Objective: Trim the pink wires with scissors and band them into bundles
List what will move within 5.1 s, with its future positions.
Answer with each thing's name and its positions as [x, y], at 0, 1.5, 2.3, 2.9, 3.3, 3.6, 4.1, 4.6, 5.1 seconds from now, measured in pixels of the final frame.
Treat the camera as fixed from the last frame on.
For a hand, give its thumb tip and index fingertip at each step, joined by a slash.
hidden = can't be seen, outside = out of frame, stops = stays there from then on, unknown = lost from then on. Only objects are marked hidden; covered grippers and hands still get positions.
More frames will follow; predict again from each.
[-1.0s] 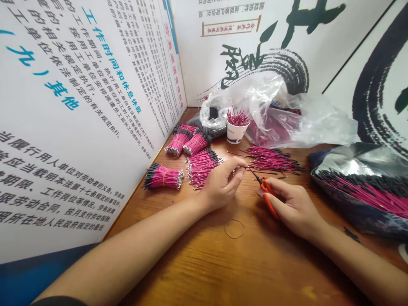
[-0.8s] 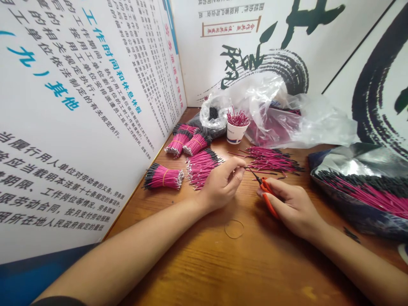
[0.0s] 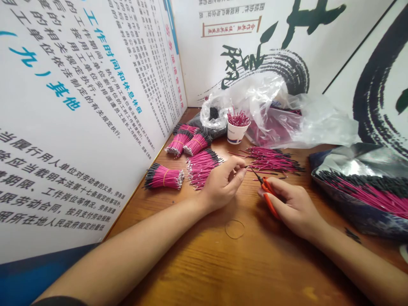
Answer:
orange-handled scissors: [265, 189] [265, 189] [266, 189] [267, 188] [266, 187] [272, 183] [283, 172] stops
left hand: [245, 171]/[245, 173] [248, 172]/[246, 174] [247, 171]/[245, 173] [246, 170]/[247, 171] [246, 172]/[248, 173] [248, 176]/[247, 176] [234, 172]/[238, 170] [243, 185]/[248, 185] [255, 198]/[262, 187]
right hand: [261, 191]/[265, 200] [261, 191]/[265, 201] [261, 191]/[264, 200] [263, 190]/[266, 199] [262, 190]/[265, 199] [266, 185]/[270, 192] [276, 173]/[279, 177] [275, 170]/[280, 176] [275, 173]/[281, 179]

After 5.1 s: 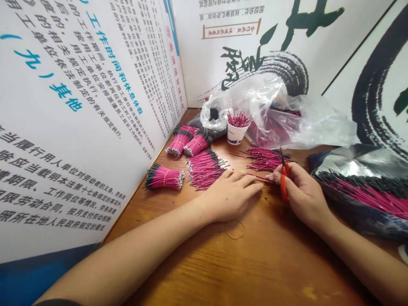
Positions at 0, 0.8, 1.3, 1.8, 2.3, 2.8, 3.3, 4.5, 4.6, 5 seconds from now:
orange-handled scissors: [284, 173] [270, 179] [272, 179] [262, 187] stops
small bunch of pink wires: [261, 178] [255, 175] [256, 175] [244, 173] [232, 171] stops
left hand: [254, 198]/[262, 188] [246, 187]/[244, 186] [244, 182]/[245, 183] [251, 188]/[250, 190] [239, 168]/[242, 171] stops
right hand: [275, 173]/[280, 180] [266, 184]/[270, 189] [268, 182]/[269, 187] [259, 190]/[260, 194] [258, 191]/[259, 194] [258, 193]/[263, 200] [258, 193]/[262, 199] stops

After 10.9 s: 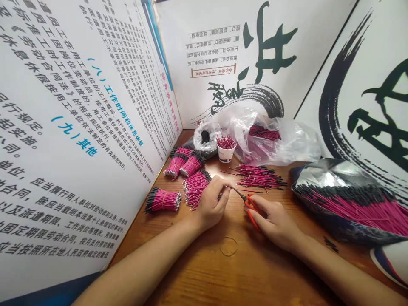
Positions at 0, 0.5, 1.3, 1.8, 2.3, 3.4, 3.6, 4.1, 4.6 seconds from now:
orange-handled scissors: [249, 204] [248, 204] [248, 203] [251, 201] [256, 198] [257, 191] [258, 191] [251, 199] [252, 200]
small bunch of pink wires: hidden hidden hidden hidden hidden [243, 191] [244, 191] [244, 199] [245, 202]
left hand: [229, 188]/[232, 191] [228, 188]/[232, 191] [229, 188]/[232, 191] [230, 189]/[232, 191] [229, 196]/[231, 195] [237, 217]/[240, 220] [240, 219]/[243, 221] [241, 204]/[238, 206] [240, 207]/[238, 208]
right hand: [246, 209]/[251, 215] [247, 208]/[249, 214] [247, 208]/[249, 214] [249, 205]/[250, 211] [253, 199]/[255, 203] [260, 197]/[260, 194] [258, 197]/[258, 194] [253, 206]/[252, 205] [254, 207]/[253, 207]

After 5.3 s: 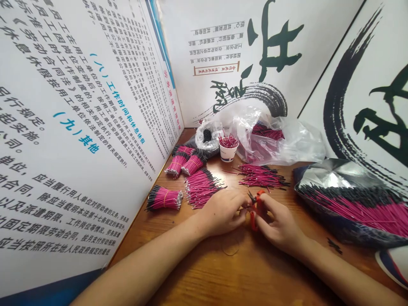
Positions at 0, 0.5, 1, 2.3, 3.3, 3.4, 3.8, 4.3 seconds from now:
small bunch of pink wires: [244, 208] [226, 194] stops
left hand: [244, 210]/[245, 209] [233, 192]/[234, 193] [231, 189]/[233, 192] stops
right hand: [256, 210]/[258, 214] [250, 213]/[254, 217] [248, 210]/[251, 215] [248, 210]/[252, 215] [248, 209]/[252, 216] [248, 208]/[251, 215] [251, 206]/[255, 214] [248, 209]/[249, 213]

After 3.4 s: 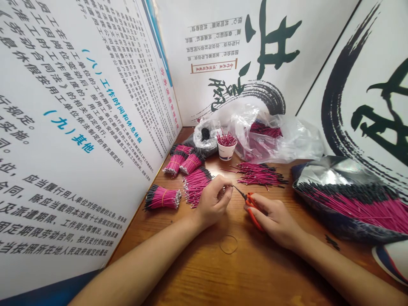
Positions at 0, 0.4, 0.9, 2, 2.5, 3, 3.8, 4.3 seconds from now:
orange-handled scissors: [249, 202] [254, 201] [249, 202] [249, 202] [250, 202] [250, 202] [251, 196] [254, 191]
small bunch of pink wires: [223, 190] [222, 191] [222, 191] [223, 191] [222, 192] [222, 191] [221, 195] [229, 198]
left hand: [231, 188]/[232, 191] [230, 187]/[232, 191] [230, 187]/[234, 191] [230, 187]/[234, 191] [230, 187]/[233, 191] [230, 186]/[233, 191] [229, 191]/[226, 198] [236, 198]/[239, 203]
right hand: [247, 207]/[250, 213] [249, 204]/[254, 213] [247, 207]/[248, 211] [247, 207]/[249, 213] [247, 207]/[248, 213] [248, 206]/[250, 213] [252, 201]/[250, 198] [252, 199]/[253, 199]

